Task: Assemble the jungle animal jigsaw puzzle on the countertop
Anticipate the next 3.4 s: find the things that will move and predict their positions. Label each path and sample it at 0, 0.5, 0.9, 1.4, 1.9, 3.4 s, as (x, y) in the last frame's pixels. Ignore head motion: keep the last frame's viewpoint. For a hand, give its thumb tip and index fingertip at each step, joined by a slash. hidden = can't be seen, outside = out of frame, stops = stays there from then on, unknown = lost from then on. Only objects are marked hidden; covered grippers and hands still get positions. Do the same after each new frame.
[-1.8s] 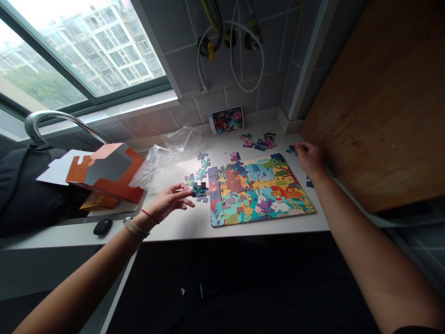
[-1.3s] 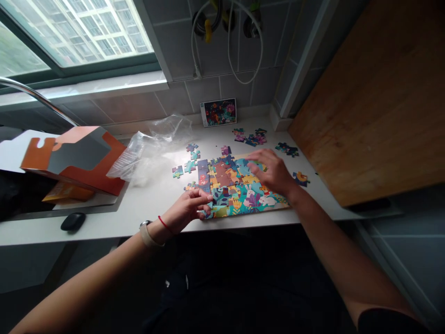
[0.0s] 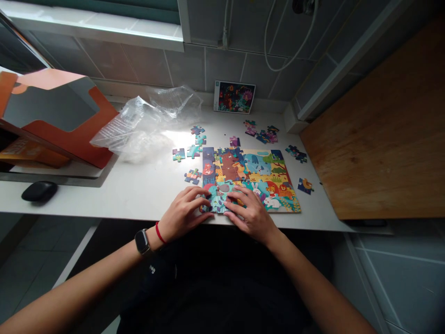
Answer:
left hand: (212, 213)/(210, 208) (208, 212)/(209, 207) (207, 213)/(209, 208) (206, 212)/(209, 207) (207, 215)/(208, 192) (207, 166)/(205, 148)
right hand: (228, 212)/(223, 206) (227, 211)/(222, 204) (227, 211)/(221, 205) (239, 208)/(236, 193) (252, 203)/(246, 196) (256, 199)/(251, 196)

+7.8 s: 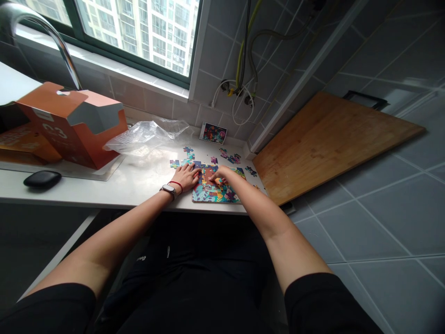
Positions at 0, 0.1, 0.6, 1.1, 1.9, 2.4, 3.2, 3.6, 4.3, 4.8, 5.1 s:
right hand: (205, 180)/(214, 172) (206, 182)/(216, 177) (209, 184)/(218, 177) (207, 190)/(205, 184) (209, 190)/(205, 184) (208, 192)/(203, 189) (209, 190)/(205, 186) (207, 187)/(206, 187) (205, 169)/(201, 164) (204, 172)/(199, 167) (206, 170)/(202, 164)

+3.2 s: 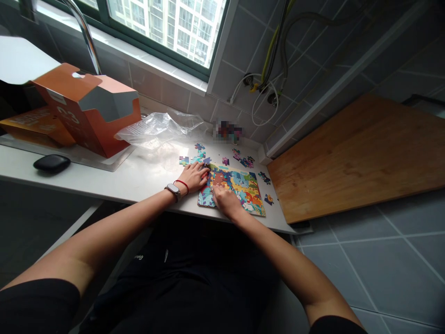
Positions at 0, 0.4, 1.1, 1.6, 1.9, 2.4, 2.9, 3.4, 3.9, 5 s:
left hand: (207, 176)/(209, 170) (207, 177)/(210, 172) (208, 174)/(207, 173) (205, 179)/(209, 172) (205, 180)/(209, 172) (204, 191)/(212, 178) (204, 190)/(211, 178) unknown
right hand: (216, 195)/(213, 189) (215, 191)/(214, 190) (215, 170)/(211, 164) (213, 172)/(209, 167) (216, 171)/(212, 164) (216, 178)/(215, 166) (218, 170)/(215, 166) (221, 165)/(219, 163) (218, 166)/(218, 165) (214, 176)/(212, 169)

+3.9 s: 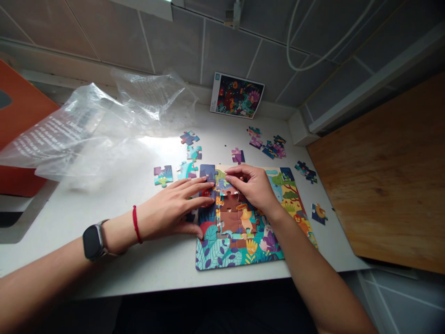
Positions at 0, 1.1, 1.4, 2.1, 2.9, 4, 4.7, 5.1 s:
joined brown bear puzzle pieces: (232, 212) (231, 214) (231, 213) (231, 208) (230, 209) (229, 206) stops
left hand: (203, 236)/(214, 202) (206, 227)/(217, 199) (206, 227)/(217, 198) (198, 245)/(217, 205) (197, 248)/(216, 205) (197, 246)/(216, 204) stops
right hand: (225, 177)/(224, 174) (220, 195)/(213, 181) (231, 199)/(227, 190) (233, 232)/(224, 219) (234, 244)/(222, 232) (227, 247)/(221, 226) (221, 238)/(218, 228) (221, 237)/(218, 228)

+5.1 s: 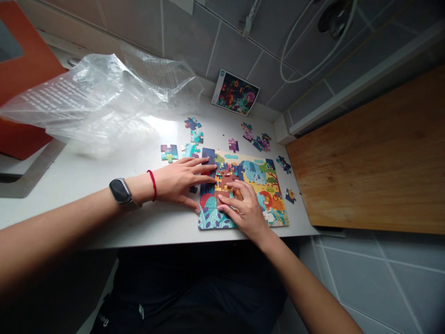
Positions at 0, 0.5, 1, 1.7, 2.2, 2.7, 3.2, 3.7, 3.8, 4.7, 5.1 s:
joined brown bear puzzle pieces: (225, 181) (226, 182) (226, 183) (225, 186) (224, 189) (223, 190) (222, 191) (223, 190) stops
right hand: (221, 205)/(218, 199) (224, 207)/(219, 198) (229, 214)/(225, 195) (226, 185)/(221, 167) (227, 184)/(223, 175) (233, 186)/(221, 177) (228, 195)/(219, 187) (229, 191)/(221, 185) (234, 178)/(224, 171) (218, 189)/(216, 169) (233, 180)/(225, 169)

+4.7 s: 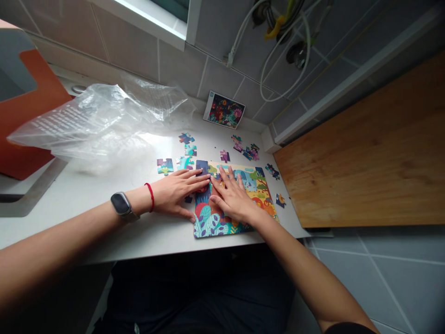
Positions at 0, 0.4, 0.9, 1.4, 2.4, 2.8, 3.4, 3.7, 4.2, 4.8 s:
left hand: (196, 220)/(211, 183) (196, 218)/(211, 185) (196, 219)/(210, 185) (203, 211)/(211, 184) (196, 222)/(209, 185) (195, 220)/(209, 185) unknown
right hand: (211, 197)/(209, 178) (225, 188)/(218, 179) (220, 191)/(214, 182) (214, 189)/(209, 181) (229, 187)/(227, 170) (230, 183)/(229, 172) (235, 171)/(230, 166) (229, 177)/(227, 172) (229, 179)/(231, 165) (231, 189)/(233, 175)

